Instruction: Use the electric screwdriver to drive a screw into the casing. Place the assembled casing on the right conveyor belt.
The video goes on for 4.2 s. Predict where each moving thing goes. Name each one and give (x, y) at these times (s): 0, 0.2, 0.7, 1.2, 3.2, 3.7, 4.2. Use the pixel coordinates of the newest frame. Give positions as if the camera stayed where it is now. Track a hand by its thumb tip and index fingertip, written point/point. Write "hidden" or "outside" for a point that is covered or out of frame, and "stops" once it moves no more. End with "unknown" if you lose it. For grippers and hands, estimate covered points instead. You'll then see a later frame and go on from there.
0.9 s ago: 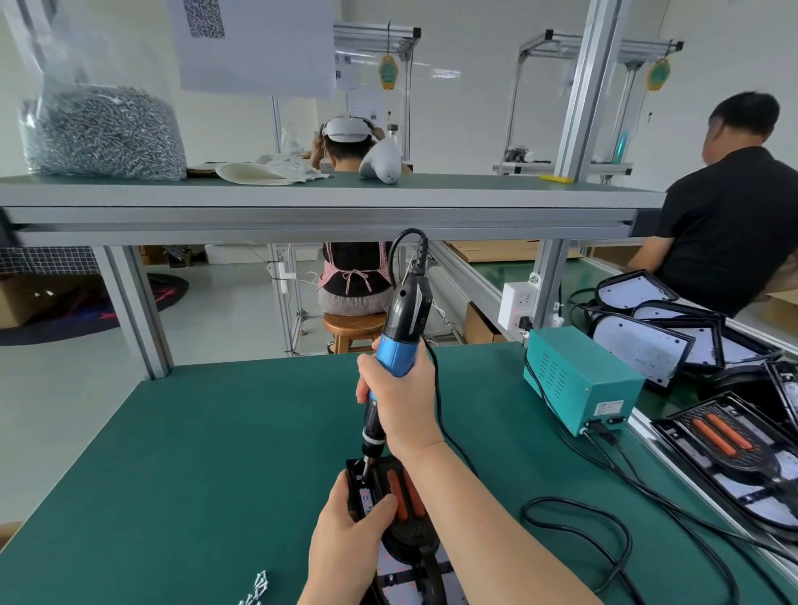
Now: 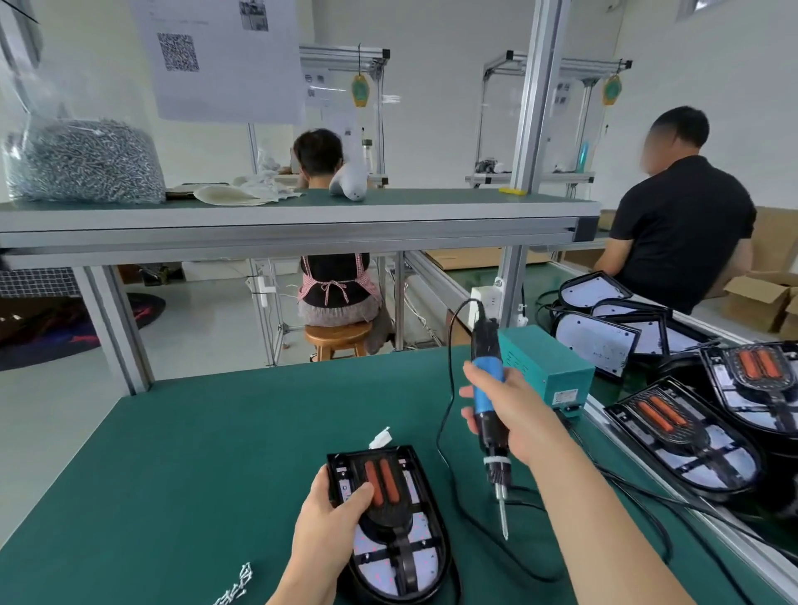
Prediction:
blue and black electric screwdriver: (489, 397) (500, 443) (502, 460) (484, 459) (500, 462) stops
black lamp casing with two orange strips: (388, 518) (389, 519) (391, 521) (392, 522) (349, 502) (342, 500) (334, 497)
right hand: (460, 362)/(473, 371) (470, 413)/(484, 420) (475, 444)/(499, 436) (470, 459)/(491, 430) (403, 478)/(379, 466) unknown

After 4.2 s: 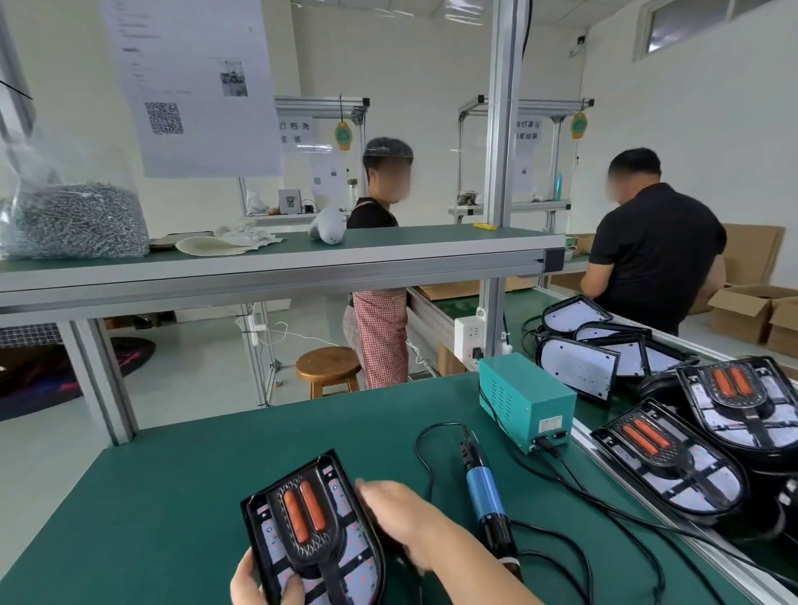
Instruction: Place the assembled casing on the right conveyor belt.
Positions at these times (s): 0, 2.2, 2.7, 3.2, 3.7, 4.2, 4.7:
black lamp casing with two orange strips: (315, 545) (382, 505) (500, 461) hidden hidden hidden hidden
left hand: (326, 552)/(302, 525) (317, 560)/(333, 554) (339, 570)/(347, 571) unknown
right hand: (349, 475)/(348, 488) (396, 488)/(391, 495) (515, 447)/(501, 443) unknown

